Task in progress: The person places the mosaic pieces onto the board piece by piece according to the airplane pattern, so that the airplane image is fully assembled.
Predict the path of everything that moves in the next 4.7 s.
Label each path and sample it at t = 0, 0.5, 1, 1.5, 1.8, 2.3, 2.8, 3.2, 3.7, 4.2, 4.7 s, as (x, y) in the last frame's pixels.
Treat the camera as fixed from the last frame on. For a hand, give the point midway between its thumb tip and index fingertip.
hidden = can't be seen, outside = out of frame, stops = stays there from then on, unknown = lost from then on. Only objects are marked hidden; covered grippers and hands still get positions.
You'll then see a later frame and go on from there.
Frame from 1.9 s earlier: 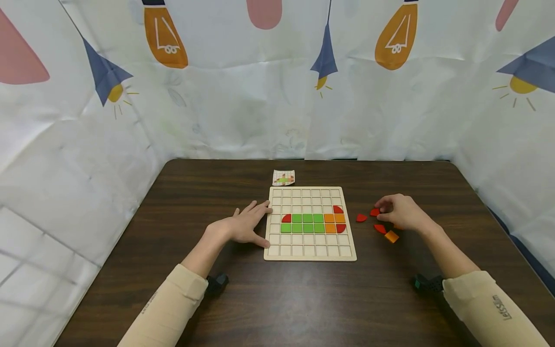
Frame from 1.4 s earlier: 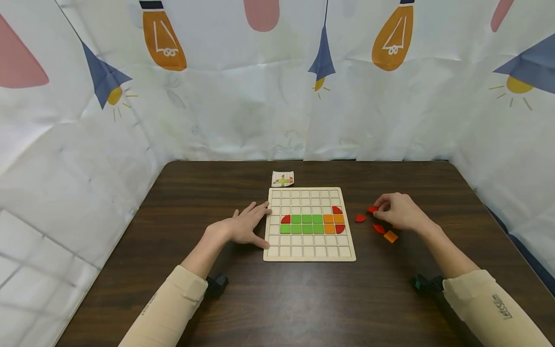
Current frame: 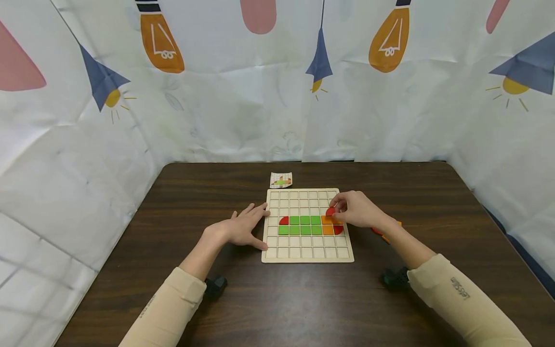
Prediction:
red quarter-circle tile: (330, 212) (314, 212) (300, 219) (283, 225) (279, 227) (273, 230) stops
right hand: (326, 214) (308, 215) (294, 222) (278, 227) (272, 229) (266, 231) (266, 233) (274, 234) (288, 235) (306, 229) (327, 221)

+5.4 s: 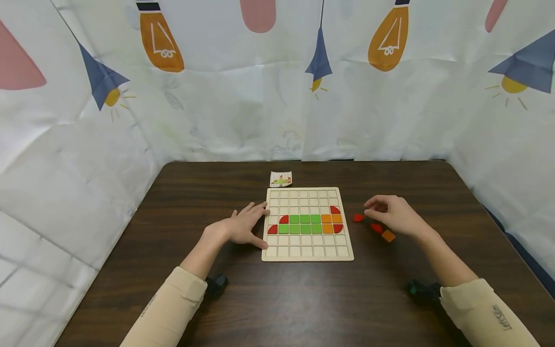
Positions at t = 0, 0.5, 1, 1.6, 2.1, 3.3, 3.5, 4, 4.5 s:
orange square tile: (396, 223) (396, 223) (396, 223) (396, 222) (395, 222) (375, 207) (370, 207) (359, 202) (344, 199)
right hand: (359, 213) (378, 213) (387, 216) (391, 226) (391, 227) (372, 212) (367, 210) (353, 205) (339, 202)

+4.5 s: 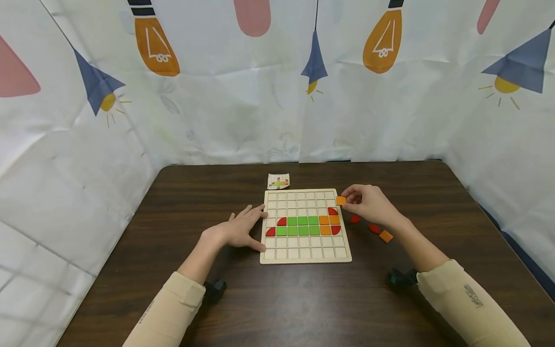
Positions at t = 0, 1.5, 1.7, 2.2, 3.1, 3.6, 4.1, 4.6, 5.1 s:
orange square tile: (341, 200) (308, 207) (306, 209) (303, 209) stops
right hand: (336, 204) (300, 211) (298, 212) (295, 212) (298, 212) (313, 209) (332, 208) (346, 216) (347, 217)

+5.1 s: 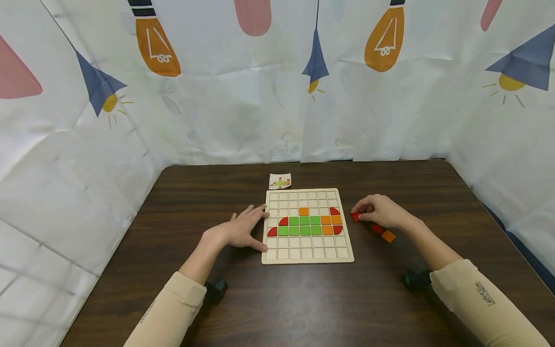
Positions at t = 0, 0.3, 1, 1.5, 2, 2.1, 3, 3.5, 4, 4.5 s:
red quarter-circle tile: (356, 217) (356, 214) (356, 215) (355, 213) (352, 210) (351, 209) (326, 204) (314, 204) (308, 200) (303, 202)
right hand: (349, 217) (348, 217) (348, 218) (351, 217) (348, 214) (347, 213) (321, 205) (308, 204) (301, 202) (297, 204)

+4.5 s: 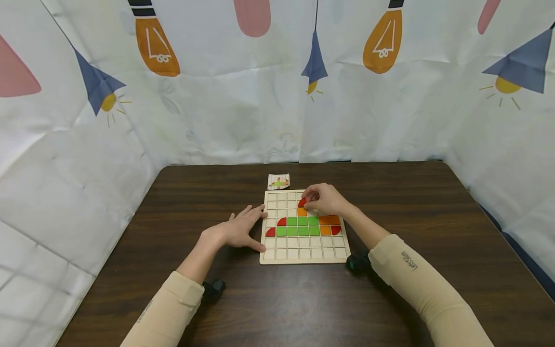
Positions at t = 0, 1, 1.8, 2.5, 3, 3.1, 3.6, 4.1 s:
orange square tile: (386, 237) (386, 237) (386, 237) (386, 237) (386, 237) (386, 237) (385, 235) (377, 230)
right hand: (295, 204) (301, 204) (327, 208) (349, 219) (371, 228) (374, 231) (378, 239) (370, 233)

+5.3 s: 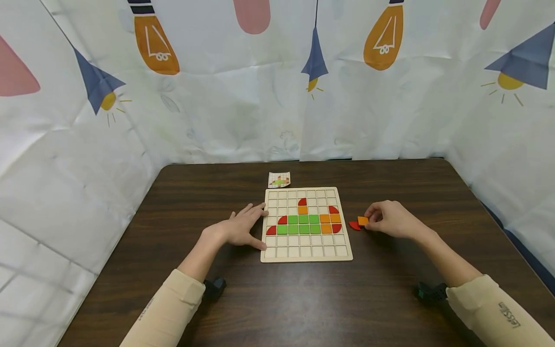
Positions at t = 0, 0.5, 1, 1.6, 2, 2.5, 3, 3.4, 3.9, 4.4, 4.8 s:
orange square tile: (362, 221) (352, 220) (340, 221) (329, 226) (320, 230) (308, 237) (307, 238) stops
right hand: (360, 225) (348, 223) (337, 225) (325, 230) (315, 234) (303, 241) (301, 242) (299, 244) (302, 241) (322, 228) (339, 220)

